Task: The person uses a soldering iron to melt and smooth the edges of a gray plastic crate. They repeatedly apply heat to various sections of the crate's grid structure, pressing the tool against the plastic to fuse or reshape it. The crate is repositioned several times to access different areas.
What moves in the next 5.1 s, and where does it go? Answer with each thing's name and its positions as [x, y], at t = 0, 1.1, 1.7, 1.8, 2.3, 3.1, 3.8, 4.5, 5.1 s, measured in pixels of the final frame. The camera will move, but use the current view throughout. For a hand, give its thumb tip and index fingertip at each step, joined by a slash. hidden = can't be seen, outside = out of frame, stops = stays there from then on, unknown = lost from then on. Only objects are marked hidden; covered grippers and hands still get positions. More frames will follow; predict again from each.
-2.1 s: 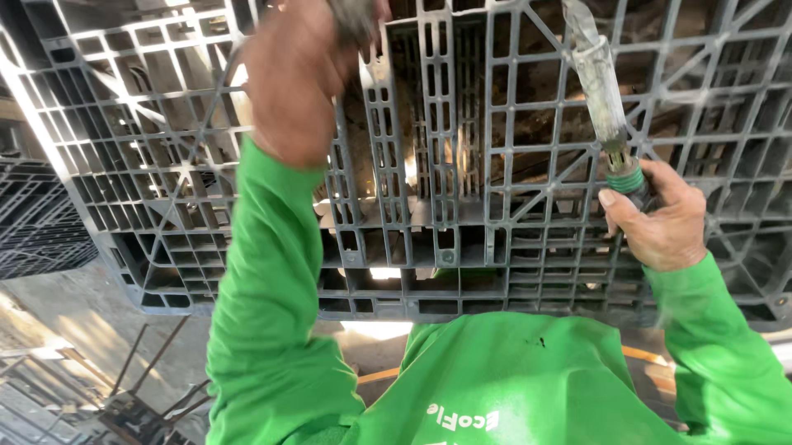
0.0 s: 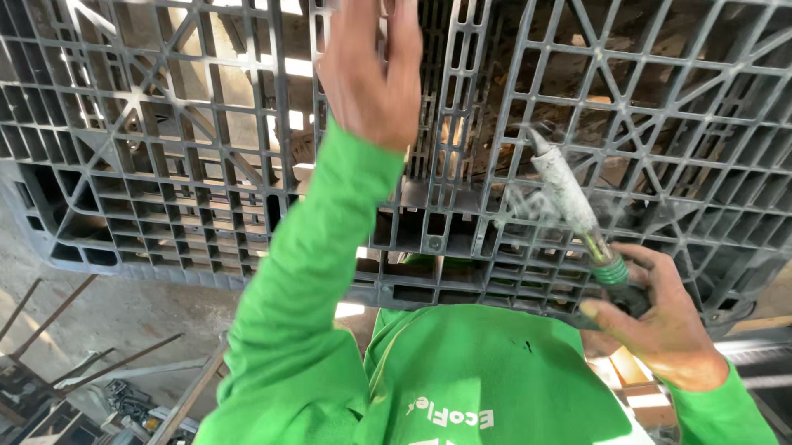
soldering iron with green handle: [596, 245] [581, 206] [576, 199] [575, 199] [577, 196] [585, 195] [583, 193] [620, 172] [611, 235]
right hand: [592, 298]/[611, 253] [618, 239]/[597, 208] [608, 228]/[592, 199] [606, 229]/[592, 200] [606, 225]/[590, 197] [623, 229]/[601, 200] [616, 227]/[593, 197] [654, 215]/[625, 181] [630, 310]/[625, 236]

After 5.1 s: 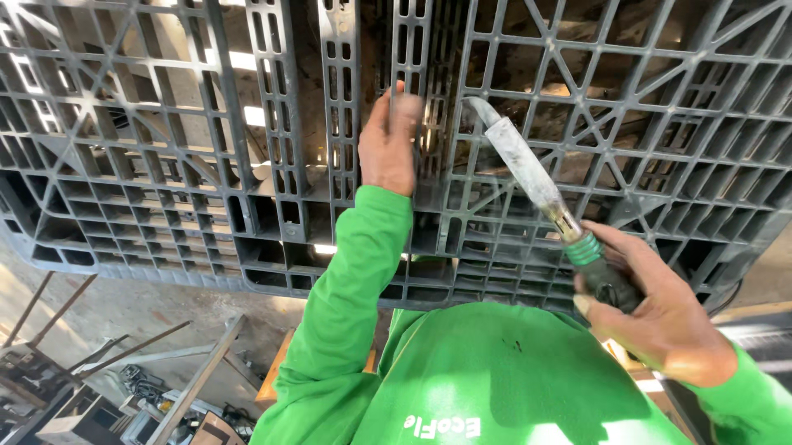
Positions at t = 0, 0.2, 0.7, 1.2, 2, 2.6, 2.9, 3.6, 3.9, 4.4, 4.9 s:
soldering iron with green handle: [569, 230] [577, 211] [532, 180] [518, 143] [519, 125] [505, 131] [511, 129] [502, 129] [515, 128] [522, 127] [526, 127]
left hand: [409, 101]/[398, 81] [372, 121]/[369, 94] [350, 146]/[370, 125] [359, 139]/[367, 115] [368, 135]/[369, 111] stops
right hand: [584, 307]/[584, 231] [606, 280]/[612, 202] [611, 241]/[559, 186] [609, 172]/[542, 141] [613, 158]/[553, 120] [602, 170]/[533, 115] [615, 176]/[545, 116] [608, 168]/[540, 119] [598, 178]/[546, 133] [620, 178]/[565, 117] [614, 171]/[565, 117]

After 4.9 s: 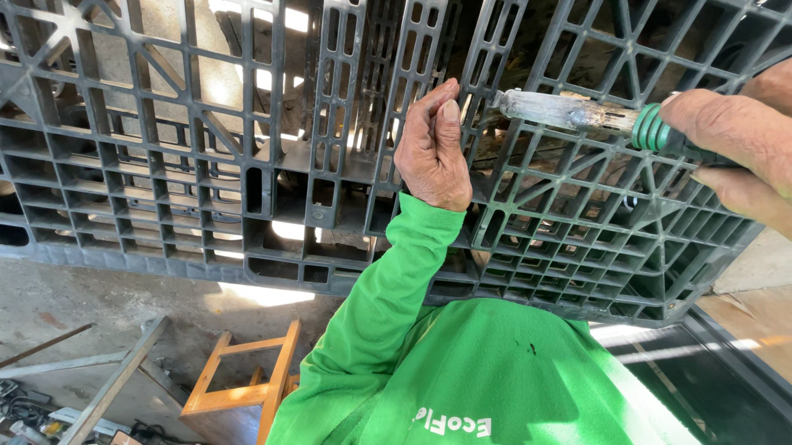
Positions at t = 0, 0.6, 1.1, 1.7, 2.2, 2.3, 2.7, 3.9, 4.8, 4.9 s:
soldering iron with green handle: [614, 120] [679, 121] [586, 218] [589, 202] [586, 210] [585, 201] [582, 198] [663, 204] [617, 209] [617, 198]
left hand: [452, 110]/[449, 86] [440, 108]/[445, 87] [456, 92]/[445, 73] [454, 95]/[445, 74] [455, 97]/[445, 77] [454, 97]/[445, 77] [455, 100]/[446, 78] [505, 83]/[462, 41] [465, 88]/[454, 70] [465, 93]/[452, 71]
right hand: [699, 169]/[670, 112] [711, 219]/[725, 139] [629, 270]/[593, 233] [633, 250]/[599, 240] [632, 252]/[606, 246] [628, 249]/[606, 243] [626, 249]/[601, 242] [663, 292]/[675, 225] [663, 275]/[654, 210] [671, 264]/[655, 205]

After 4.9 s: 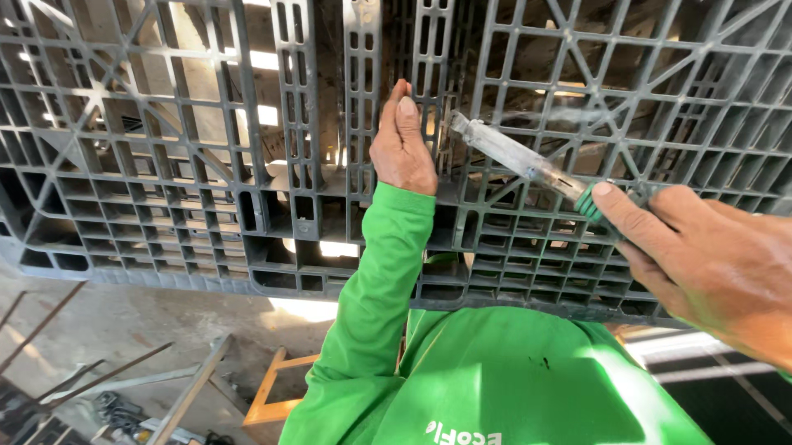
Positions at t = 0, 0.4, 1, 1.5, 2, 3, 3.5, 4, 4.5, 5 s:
soldering iron with green handle: [567, 187] [548, 156] [549, 145] [548, 147] [603, 182] [560, 163] [560, 161] [563, 160] [545, 183] [576, 171]
left hand: [406, 105]/[403, 86] [402, 106]/[402, 84] [402, 103]/[402, 82] [401, 106]/[398, 85] [415, 133]/[393, 100] [439, 149]/[394, 115] stops
right hand: [633, 250]/[602, 190] [637, 219]/[578, 158] [637, 194]/[587, 142] [635, 203]/[590, 149] [636, 254]/[616, 207] [618, 213]/[589, 217] [618, 211]/[585, 212] [621, 208]/[584, 207] [600, 222]/[563, 214] [612, 226]/[600, 198]

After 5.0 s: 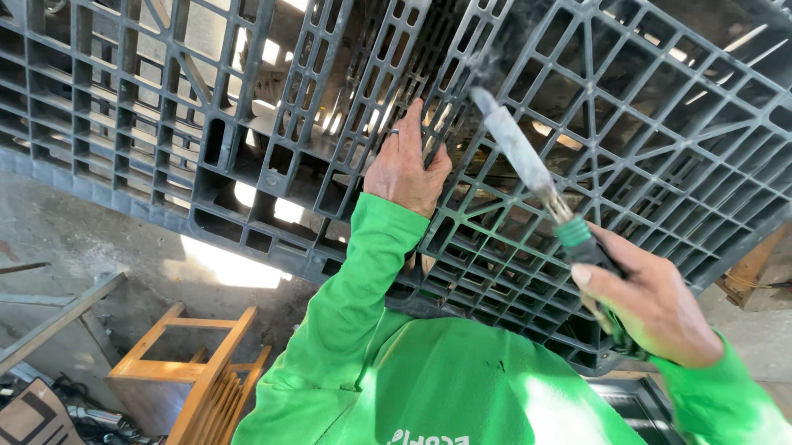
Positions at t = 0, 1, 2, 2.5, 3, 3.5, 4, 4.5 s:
soldering iron with green handle: [559, 210] [565, 149] [658, 269] [626, 292] [655, 320] [526, 304] [487, 304] [502, 300]
left hand: [440, 147]/[413, 98] [440, 150]/[410, 97] [449, 77]/[438, 57] [460, 107]/[420, 69] [392, 274]/[396, 271] [343, 316]/[350, 311] [286, 284]/[292, 268] [344, 309]/[350, 283]
right hand: [576, 269]/[571, 241] [649, 212]/[605, 145] [640, 340]/[692, 289] [620, 362]/[630, 300] [621, 383]/[621, 323] [501, 340]/[507, 316] [460, 324]/[468, 321] [470, 320]/[479, 307]

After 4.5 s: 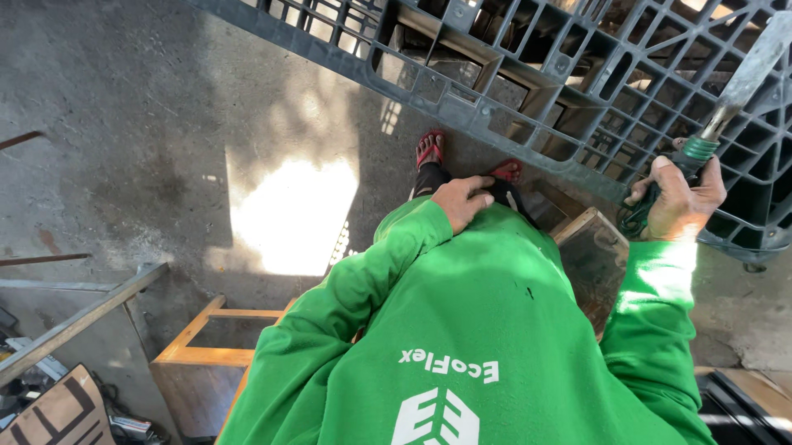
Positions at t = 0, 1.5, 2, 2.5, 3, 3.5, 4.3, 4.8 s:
soldering iron with green handle: [712, 129] outside outside outside [764, 315] [669, 326] [680, 330] [668, 329]
left hand: [488, 199]/[487, 179] [700, 220]/[738, 201] [717, 253]/[738, 209] [701, 218]/[724, 200] [659, 230]/[720, 201] [655, 227]/[723, 199] [658, 235]/[727, 206] [663, 234]/[731, 207]
right hand: [663, 167]/[672, 153] outside outside [779, 329]/outside [740, 338]/[743, 319] [655, 349]/[668, 332] [670, 353]/[676, 336] [660, 352]/[668, 334]

